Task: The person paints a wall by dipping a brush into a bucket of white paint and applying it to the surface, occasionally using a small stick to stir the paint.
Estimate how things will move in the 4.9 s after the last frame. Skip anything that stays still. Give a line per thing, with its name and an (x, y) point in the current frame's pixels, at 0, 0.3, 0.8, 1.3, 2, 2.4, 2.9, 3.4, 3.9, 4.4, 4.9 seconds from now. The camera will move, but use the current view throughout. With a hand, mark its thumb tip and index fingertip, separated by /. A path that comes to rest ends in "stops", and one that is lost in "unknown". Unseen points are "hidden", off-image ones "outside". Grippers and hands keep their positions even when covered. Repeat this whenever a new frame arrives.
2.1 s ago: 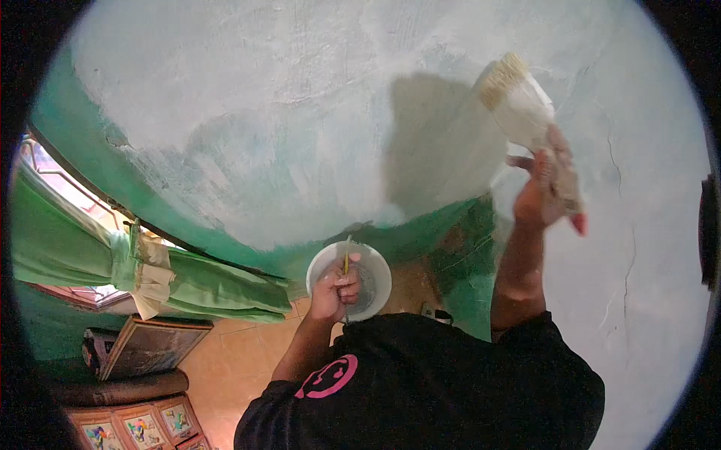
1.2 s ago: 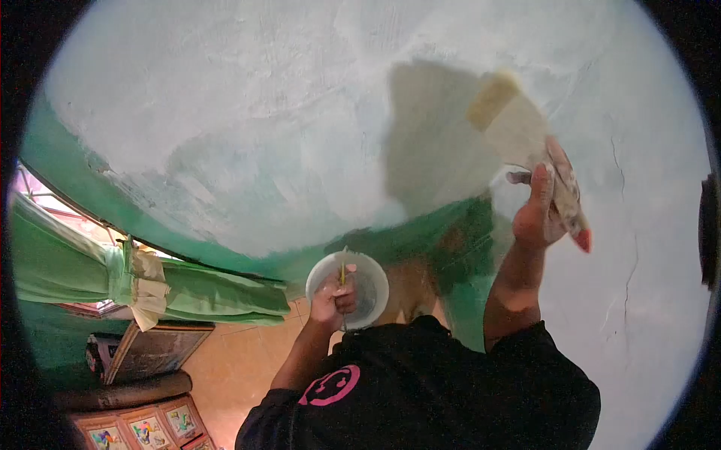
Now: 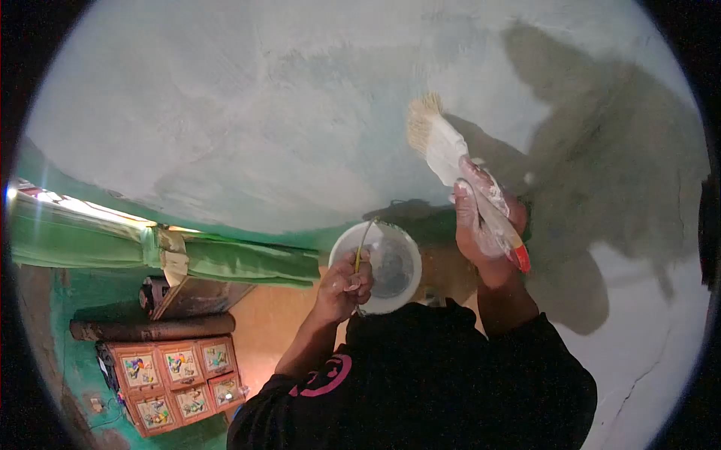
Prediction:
wide paintbrush with red-tipped handle: (457, 169) (455, 226) (349, 273) (330, 255) (335, 263) (322, 268) (303, 268) (311, 265) (308, 265) (320, 261) (325, 257)
white paint bucket with yellow handle: (375, 267) (362, 270) (294, 268) (276, 272) (285, 275) (284, 271) (298, 271) (280, 274) stops
left hand: (354, 282)/(368, 255) (337, 285)/(356, 258) (291, 307)/(311, 272) (289, 335)/(293, 303) (300, 333)/(302, 301) (297, 330)/(306, 301) (312, 329)/(328, 313) (283, 334)/(292, 315) (285, 339)/(293, 316) (281, 333)/(290, 309) (284, 329)/(289, 302)
right hand: (474, 203)/(475, 180) (465, 230)/(462, 214) (349, 290)/(353, 276) (334, 283)/(335, 262) (334, 294)/(341, 287) (347, 287)/(335, 289) (333, 296)/(303, 266) (314, 290)/(313, 271) (312, 279)/(307, 267) (320, 274)/(317, 258) (327, 281)/(327, 260)

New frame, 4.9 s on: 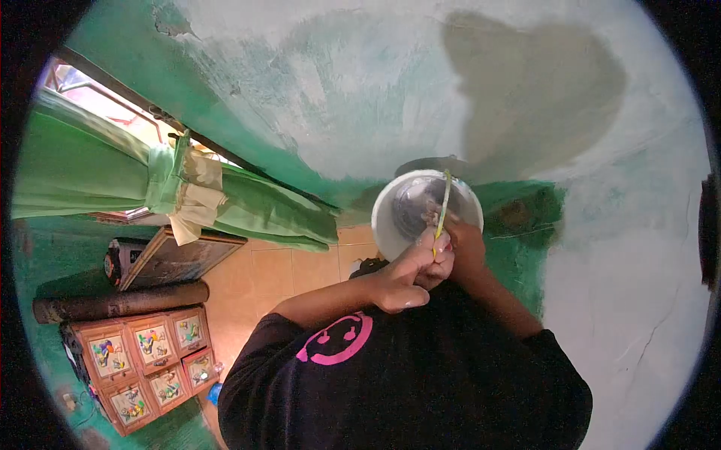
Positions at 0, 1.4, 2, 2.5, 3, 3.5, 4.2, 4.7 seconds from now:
wide paintbrush with red-tipped handle: (430, 210) (586, 198) (604, 186) (603, 174) (596, 164) (588, 178) (555, 199) (559, 195)
white paint bucket with yellow handle: (426, 220) (506, 230) (548, 226) (540, 226) (537, 228) (537, 226) (529, 224) (531, 224)
left hand: (424, 296)/(443, 260) (485, 273)/(487, 228) (537, 258)/(531, 226) (532, 257)/(525, 229) (528, 257)/(521, 230) (527, 254)/(522, 228) (522, 250)/(513, 227) (522, 251)/(515, 227)
right hand: (431, 237)/(430, 214) (603, 213)/(594, 193) (610, 198)/(607, 187) (605, 186)/(603, 177) (599, 175)/(600, 169) (590, 186)/(590, 181) (558, 196)/(556, 192) (562, 195)/(560, 191)

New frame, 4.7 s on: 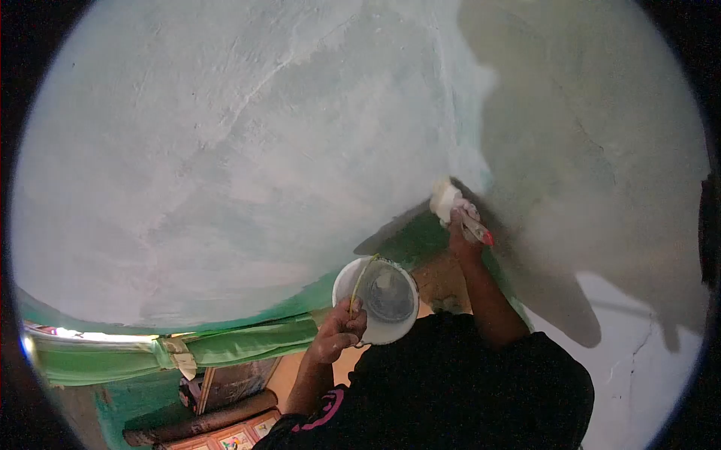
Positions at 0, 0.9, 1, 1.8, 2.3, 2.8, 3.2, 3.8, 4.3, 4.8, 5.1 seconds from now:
wide paintbrush with red-tipped handle: (455, 208) (451, 118) (451, 125) (483, 136) (469, 142) (457, 126) (466, 128) (487, 127) (513, 94) (419, 206) (426, 192)
white paint bucket with yellow handle: (375, 299) (381, 306) (382, 305) (371, 310) (368, 307) (366, 311) (367, 310) (367, 305) (355, 312) (310, 339) (295, 349)
left hand: (355, 340)/(356, 312) (357, 344)/(361, 316) (355, 344)/(358, 317) (356, 347)/(356, 320) (355, 348)/(356, 321) (352, 351)/(354, 324) (356, 348)/(352, 320) (355, 344)/(358, 319) (345, 348)/(348, 324) (303, 363)/(305, 344) (290, 370)/(297, 348)
right hand: (455, 207)/(457, 200) (440, 129)/(445, 107) (441, 132)/(447, 109) (469, 137)/(479, 108) (460, 143)/(464, 121) (437, 130)/(438, 108) (442, 130)/(441, 110) (471, 117)/(475, 104) (492, 89)/(496, 74) (431, 198)/(433, 184) (437, 192)/(440, 172)

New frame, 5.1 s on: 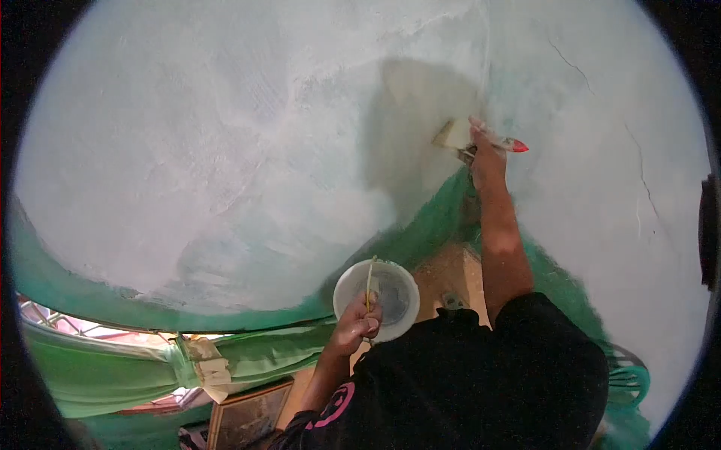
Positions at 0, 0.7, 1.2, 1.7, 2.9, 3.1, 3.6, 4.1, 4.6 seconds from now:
wide paintbrush with red-tipped handle: (469, 136) (475, 149) (470, 153) (469, 173) (385, 292) (369, 299) (361, 318) (389, 304) (369, 313)
white paint bucket with yellow handle: (376, 299) (393, 289) (405, 272) (407, 271) (371, 313) (365, 322) (356, 334) (360, 329) (367, 324)
left hand: (376, 323)/(375, 302) (371, 306)/(381, 278) (376, 287)/(387, 276) (384, 277)/(390, 265) (409, 353)/(394, 318) (399, 358)/(386, 324) (395, 365)/(381, 336) (392, 369)/(377, 336) (397, 370)/(385, 336)
right hand: (478, 131)/(474, 124) (500, 150)/(478, 142) (498, 146)/(473, 147) (491, 169)/(478, 168) (393, 311)/(383, 293) (389, 314)/(379, 300) (387, 331)/(394, 320) (392, 319)/(384, 307) (382, 329)/(371, 314)

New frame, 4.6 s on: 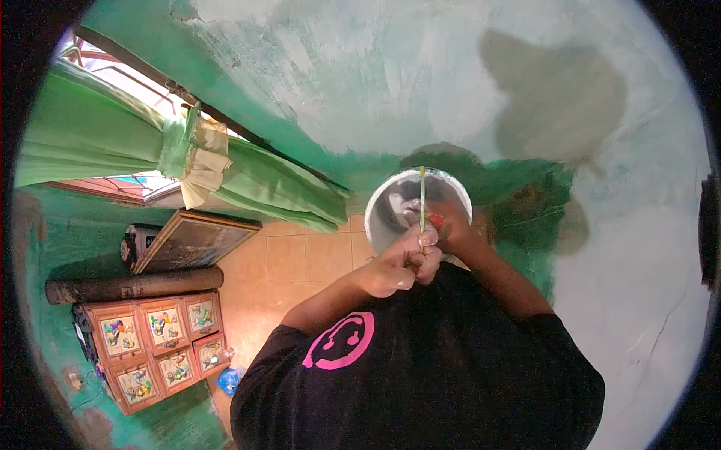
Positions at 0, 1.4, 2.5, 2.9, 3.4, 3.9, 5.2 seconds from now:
wide paintbrush with red-tipped handle: (410, 209) (517, 169) (530, 125) (545, 122) (537, 107) (537, 110) (536, 120)
white paint bucket with yellow handle: (418, 216) (388, 216) (394, 196) (400, 200) (394, 217) (370, 234) (343, 248)
left hand: (410, 286)/(426, 242) (354, 241)/(364, 204) (380, 220)/(392, 184) (378, 225)/(388, 189) (375, 241)/(384, 206) (351, 259)/(358, 225) (331, 267)/(336, 236)
right hand: (411, 234)/(409, 213) (542, 169)/(518, 151) (529, 117)/(535, 99) (539, 108)/(546, 85) (529, 99)/(534, 77) (532, 103)/(546, 87) (522, 99)/(534, 79)

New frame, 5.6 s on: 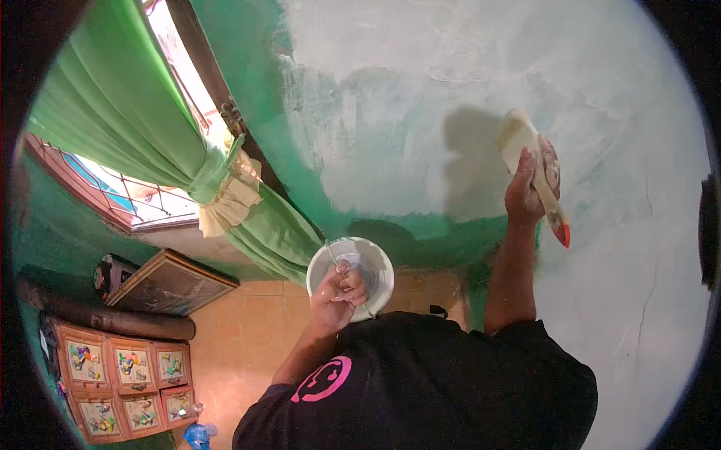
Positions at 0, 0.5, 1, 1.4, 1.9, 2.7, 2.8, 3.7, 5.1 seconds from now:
wide paintbrush with red-tipped handle: (530, 163) (456, 216) (433, 215) (436, 183) (442, 181) (340, 268) (335, 266) (327, 291) (331, 278)
white paint bucket with yellow handle: (350, 279) (321, 282) (319, 280) (313, 283) stops
left hand: (337, 296)/(344, 269) (308, 286)/(323, 273) (309, 295)/(318, 277) (311, 297)/(318, 278) (313, 292)/(318, 275) (326, 323)/(333, 296) (325, 322)/(333, 295) (315, 325)/(317, 298) (310, 322)/(316, 295)
right hand: (521, 149)/(528, 138) (466, 203)/(468, 193) (429, 204)/(435, 192) (429, 181)/(436, 168) (439, 177)/(450, 163) (340, 285)/(338, 269) (338, 278)/(336, 266) (331, 302)/(341, 302) (328, 287)/(329, 278)

